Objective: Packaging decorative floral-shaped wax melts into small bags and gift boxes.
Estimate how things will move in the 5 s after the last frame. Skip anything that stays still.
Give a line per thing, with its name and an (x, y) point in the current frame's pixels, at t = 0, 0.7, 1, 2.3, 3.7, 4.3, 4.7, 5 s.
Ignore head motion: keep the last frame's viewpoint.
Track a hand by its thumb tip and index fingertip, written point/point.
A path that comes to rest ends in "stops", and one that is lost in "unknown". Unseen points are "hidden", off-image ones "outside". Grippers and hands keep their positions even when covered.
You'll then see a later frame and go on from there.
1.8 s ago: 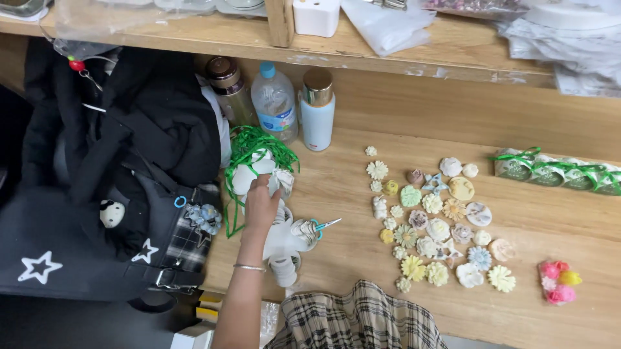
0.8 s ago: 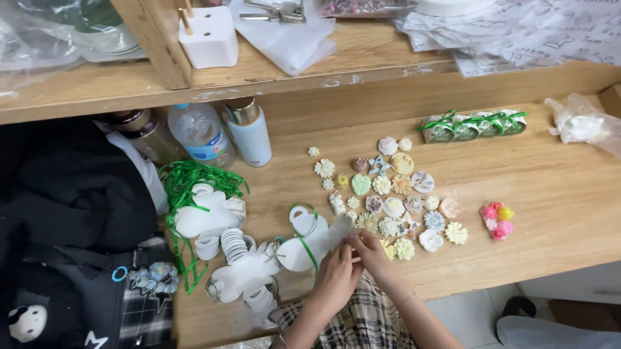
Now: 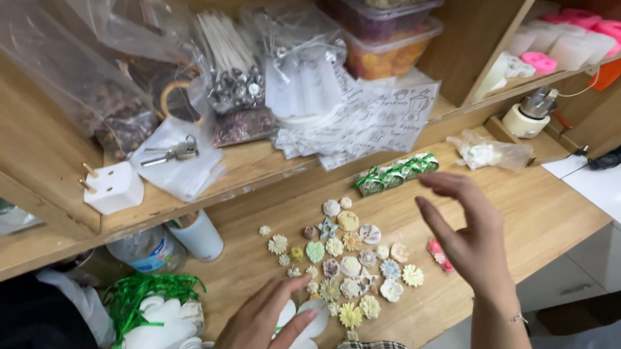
small printed translucent bag: (403, 111) (404, 154) (451, 211) (309, 296) (355, 268) (367, 266) (372, 280) (367, 309)
left hand: (311, 316)/(305, 279) (363, 154)/(384, 137) (404, 245)/(397, 162) (298, 309)/(283, 287) (362, 287)/(340, 263) (400, 283)/(391, 284) (415, 311)/(376, 266) (378, 334)/(359, 269)
right hand: (411, 209)/(414, 186) (427, 173)/(421, 165) (483, 215)/(483, 207) (351, 272)/(343, 274) (369, 277)/(364, 277) (370, 276)/(362, 272) (365, 281)/(356, 281) (354, 310)/(348, 309)

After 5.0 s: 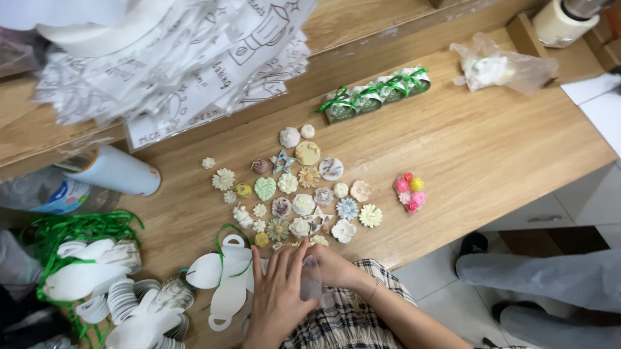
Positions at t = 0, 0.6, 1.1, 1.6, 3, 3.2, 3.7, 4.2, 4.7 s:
small printed translucent bag: (310, 276) (283, 272) (285, 276) (281, 266) (279, 257) stops
cream daisy wax melt: (370, 215) (370, 215) (381, 216) (368, 183) (352, 165) (346, 163) (340, 161) (347, 169) (351, 169)
left hand: (316, 303)/(305, 237) (298, 291)/(280, 241) (301, 290)/(279, 245) (299, 282)/(276, 239) (295, 272)/(277, 231) stops
right hand: (301, 271)/(297, 268) (363, 231)/(382, 205) (367, 224)/(385, 207) (368, 207)/(368, 164) (379, 166)/(348, 150) (374, 172)/(350, 150) (359, 183)/(353, 143) (368, 172)/(357, 145) (368, 165)/(359, 142)

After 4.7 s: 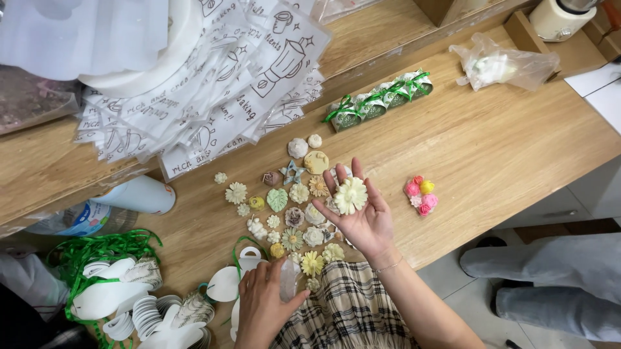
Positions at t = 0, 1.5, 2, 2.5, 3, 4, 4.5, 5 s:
small printed translucent bag: (288, 279) (274, 295) (252, 292) (289, 284) (348, 253) (345, 248) (307, 266) (280, 283)
cream daisy wax melt: (350, 195) (300, 224) (298, 231) (327, 251) (367, 240) (380, 233) (323, 260) (282, 281)
left hand: (306, 293)/(284, 252) (293, 314)/(264, 275) (277, 320)/(250, 277) (308, 310)/(283, 244) (360, 283)/(334, 207) (321, 241)/(316, 233) (299, 264)/(308, 255) (281, 286)/(284, 269)
right hand: (369, 181)/(358, 159) (323, 222)/(299, 195) (308, 252)/(305, 200) (326, 269)/(339, 227) (367, 260)/(369, 219) (384, 251)/(378, 213) (336, 265)/(327, 239) (318, 280)/(294, 268)

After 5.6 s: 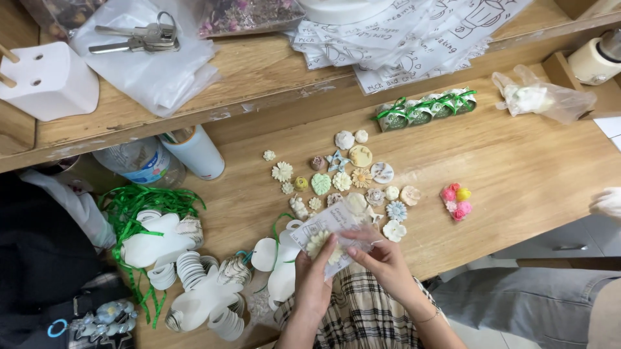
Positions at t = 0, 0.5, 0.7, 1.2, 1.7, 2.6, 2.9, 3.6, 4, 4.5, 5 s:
green ribbon strand: (275, 235) (275, 235) (275, 235) (275, 235) (275, 235) (275, 235) (275, 235) (275, 235) (275, 235) (278, 229) (253, 215)
small printed translucent bag: (330, 239) (352, 249) (361, 252) (367, 237) (392, 248) (413, 245) (405, 240) (338, 244) (328, 250) (364, 259) (338, 258)
cream daisy wax melt: (325, 247) (350, 254) (361, 260) (376, 259) (393, 258) (416, 244) (409, 241) (337, 243) (327, 247) (365, 256) (337, 255)
left hand: (331, 242)/(331, 231) (346, 249)/(335, 224) (341, 238)/(342, 237) (349, 240)/(344, 233) (404, 271)/(382, 212) (413, 253)/(410, 232) (404, 250)/(399, 229) (346, 251)/(329, 244) (304, 250)/(302, 246) (299, 253)/(297, 246) (218, 201)/(213, 201)
right hand: (353, 251)/(345, 238) (374, 244)/(376, 220) (383, 241)/(397, 208) (389, 237)/(387, 233) (406, 225)/(403, 218) (426, 232)/(415, 231) (422, 233)/(413, 234) (375, 222)/(354, 217) (348, 240)/(338, 242) (384, 252)/(373, 252) (354, 247)/(346, 250)

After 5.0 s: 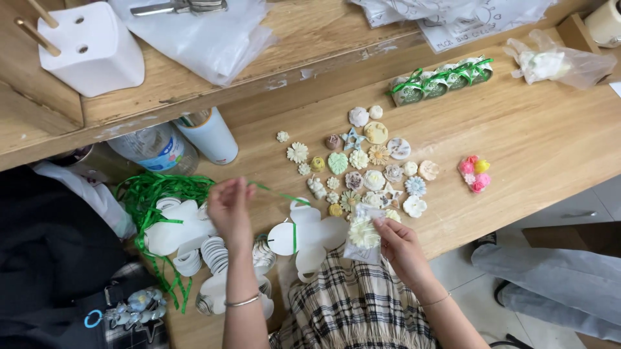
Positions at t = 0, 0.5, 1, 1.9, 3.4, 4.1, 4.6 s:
white and green foldable gift box: (310, 238) (310, 238) (310, 238) (310, 238) (310, 238) (310, 238) (301, 223)
green ribbon strand: (279, 195) (274, 210) stops
small printed translucent bag: (365, 235) (350, 258) (359, 265) (360, 254) (330, 224) (326, 223) (314, 221)
cream daisy wax melt: (364, 232) (350, 258) (358, 265) (362, 251) (331, 222) (326, 222) (312, 220)
left hand: (242, 183)/(238, 183) (334, 247)/(330, 226) (348, 265)/(335, 250) (331, 241)/(336, 245) (278, 204)/(269, 197) (318, 228)/(314, 227) (292, 198)/(275, 180)
right hand: (381, 223)/(373, 227) (360, 246)/(353, 246) (362, 250)/(356, 246) (351, 260)/(346, 244) (345, 233)/(339, 222) (335, 232)/(332, 225) (313, 220)/(319, 217)

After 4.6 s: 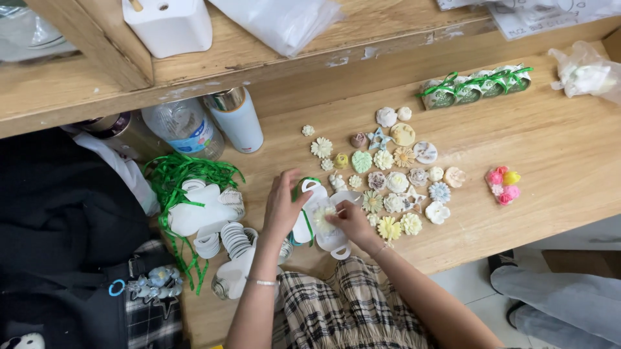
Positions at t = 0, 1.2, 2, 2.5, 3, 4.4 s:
white and green foldable gift box: (319, 217) (316, 226) (319, 228) (313, 227) (314, 226) (319, 232)
small printed translucent bag: (328, 218) (312, 222) (315, 227) hidden hidden hidden
cream daisy wax melt: (326, 217) (312, 224) (315, 226) hidden hidden hidden
left hand: (311, 192)/(295, 173) (312, 220)/(308, 201) (310, 219)/(304, 208) (305, 217)/(302, 206) (301, 222)/(297, 203) (295, 236)/(284, 224)
right hand: (328, 216)/(334, 214) (316, 221)/(327, 221) (336, 266)/(327, 254) (315, 228)/(312, 223) (319, 220)/(316, 215) (330, 225)/(327, 223)

